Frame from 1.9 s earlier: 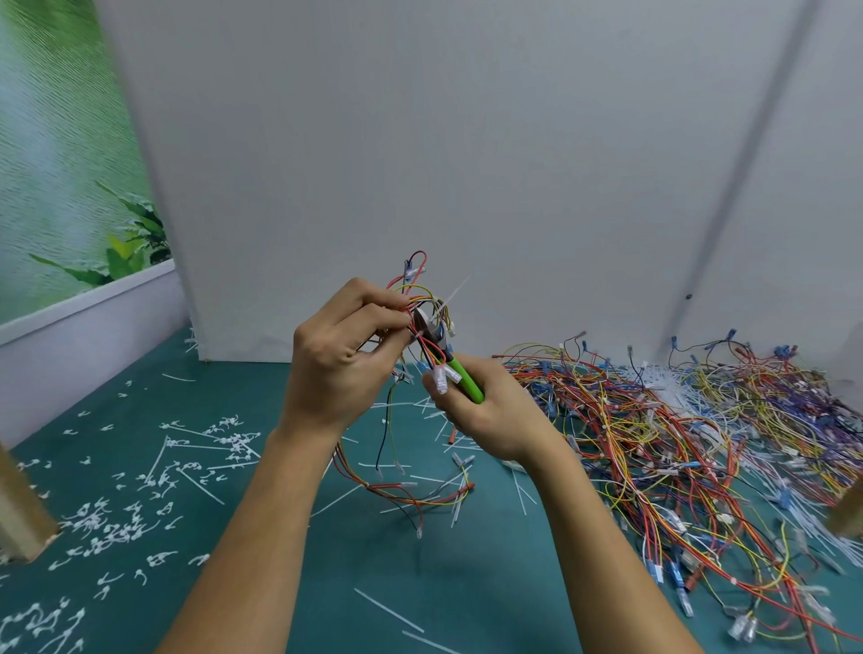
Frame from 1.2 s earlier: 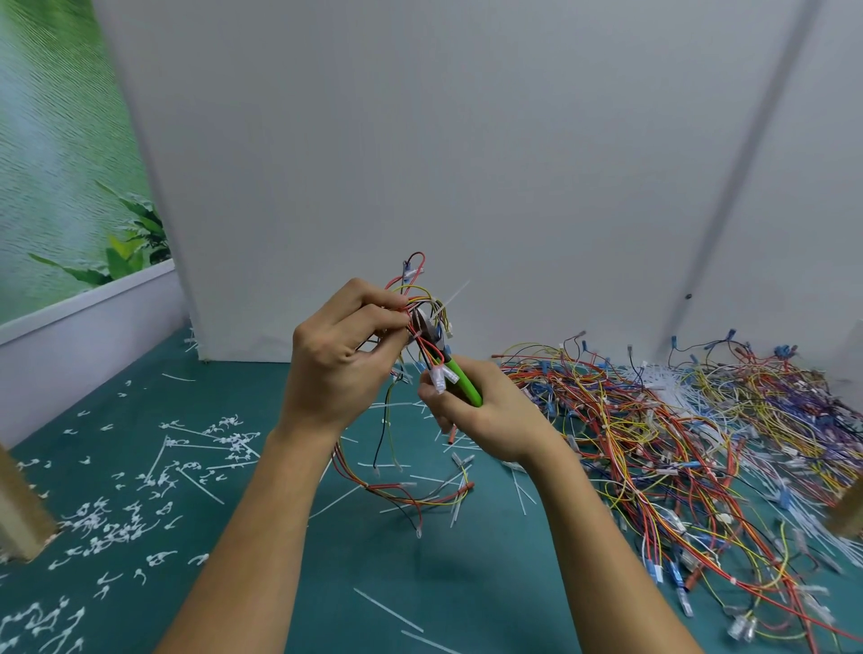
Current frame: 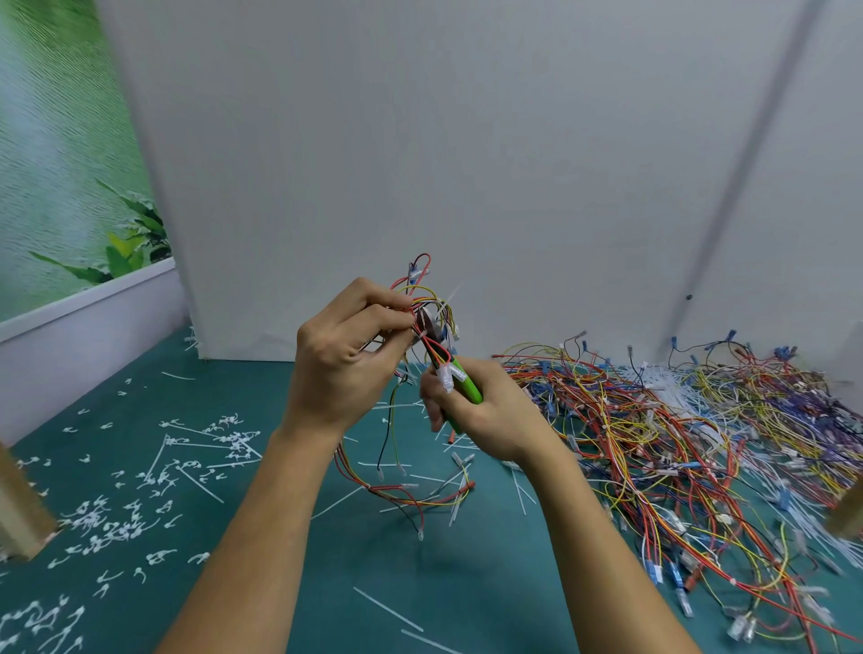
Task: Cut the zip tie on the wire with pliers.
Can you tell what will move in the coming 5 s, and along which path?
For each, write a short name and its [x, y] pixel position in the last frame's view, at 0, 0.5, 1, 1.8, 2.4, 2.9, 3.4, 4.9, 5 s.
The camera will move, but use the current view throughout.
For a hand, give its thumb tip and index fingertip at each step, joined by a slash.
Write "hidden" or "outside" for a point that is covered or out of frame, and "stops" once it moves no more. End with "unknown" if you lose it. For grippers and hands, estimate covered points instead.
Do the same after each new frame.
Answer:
green-handled cutting pliers: [452, 363] [451, 364] [454, 364] [458, 360] [459, 360] [456, 364] [459, 365] [512, 312] [519, 307]
multicolored wire harness with zip ties: [413, 332] [412, 331] [413, 332] [416, 331] [418, 332] [410, 333] [410, 333] [401, 350] [410, 351]
right hand: [424, 374]/[431, 402] [424, 374]/[427, 395] [426, 376]/[429, 393] [429, 370]/[446, 399] [429, 371]/[445, 401] [440, 383]/[443, 408] [441, 389]/[446, 409] [460, 352]/[468, 337] [468, 345]/[472, 333]

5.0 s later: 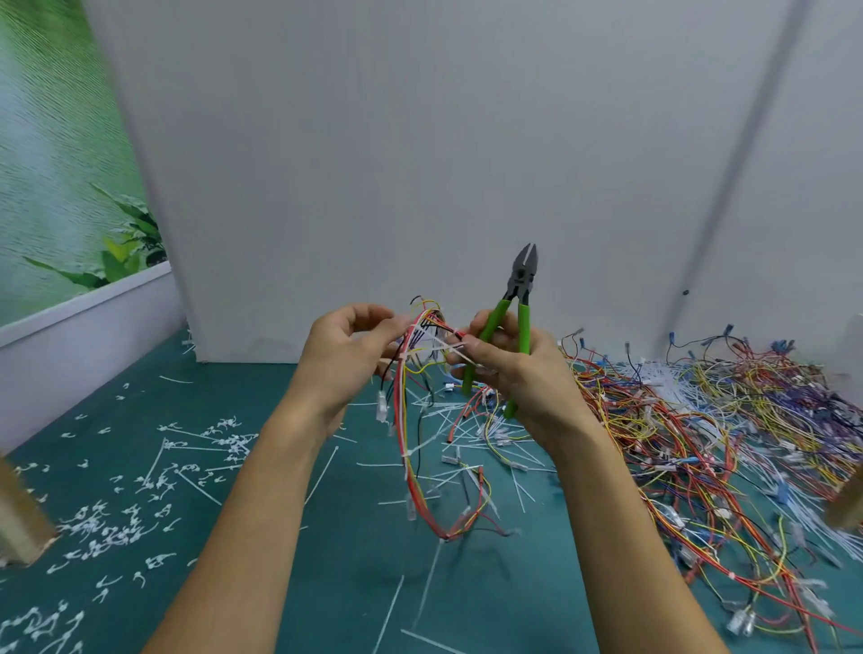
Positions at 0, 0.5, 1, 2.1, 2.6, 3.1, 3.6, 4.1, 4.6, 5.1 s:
green-handled cutting pliers: [514, 305] [508, 303] [468, 326] [506, 335] [526, 328] [470, 353] [463, 352] [454, 354] [449, 345] [438, 346]
multicolored wire harness with zip ties: [406, 351] [409, 355] [428, 364] [435, 356] [410, 322] [400, 310] [406, 309] [405, 312] [406, 306] [399, 303]
left hand: [407, 315]/[397, 321] [420, 316]/[421, 353] [432, 321]/[448, 361] [439, 327]/[444, 353] [409, 301]/[422, 307] [400, 304]/[405, 281] [411, 304]/[416, 289] [410, 293]/[407, 302] [411, 299]/[404, 313] [405, 300]/[398, 313]
right hand: [463, 344]/[467, 332] [454, 324]/[470, 324] [434, 337]/[447, 350] [491, 346]/[489, 352] [505, 335]/[504, 345] [459, 363]/[452, 357] [448, 362]/[444, 371] [436, 365]/[438, 382] [427, 353]/[441, 381] [419, 359]/[438, 387]

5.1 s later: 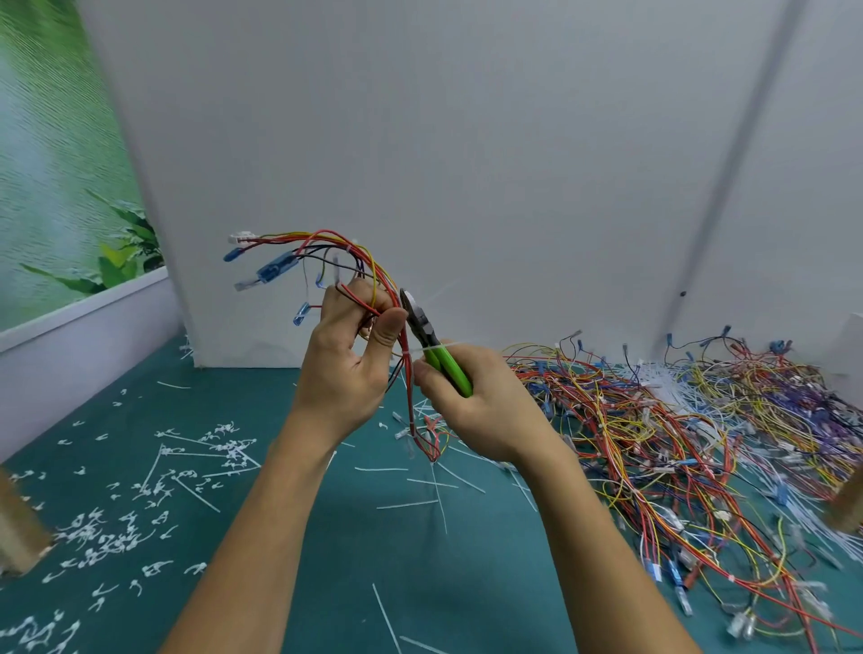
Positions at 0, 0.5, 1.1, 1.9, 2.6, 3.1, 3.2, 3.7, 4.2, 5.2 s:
left hand: [401, 305]/[394, 317] [393, 303]/[395, 318] [398, 305]/[399, 320] [397, 311]/[399, 317] [400, 313]/[402, 324] [401, 324]/[396, 325] [400, 323]/[397, 325] [403, 318]/[401, 325] [404, 318]/[406, 326] [405, 323]/[409, 329]
right hand: [416, 364]/[435, 391] [415, 373]/[423, 396] [415, 357]/[431, 389] [408, 371]/[412, 390] [405, 381]/[397, 381] [408, 384]/[406, 399] [407, 383]/[403, 395] [407, 382]/[403, 397] [403, 388]/[404, 398] [402, 392]/[409, 404]

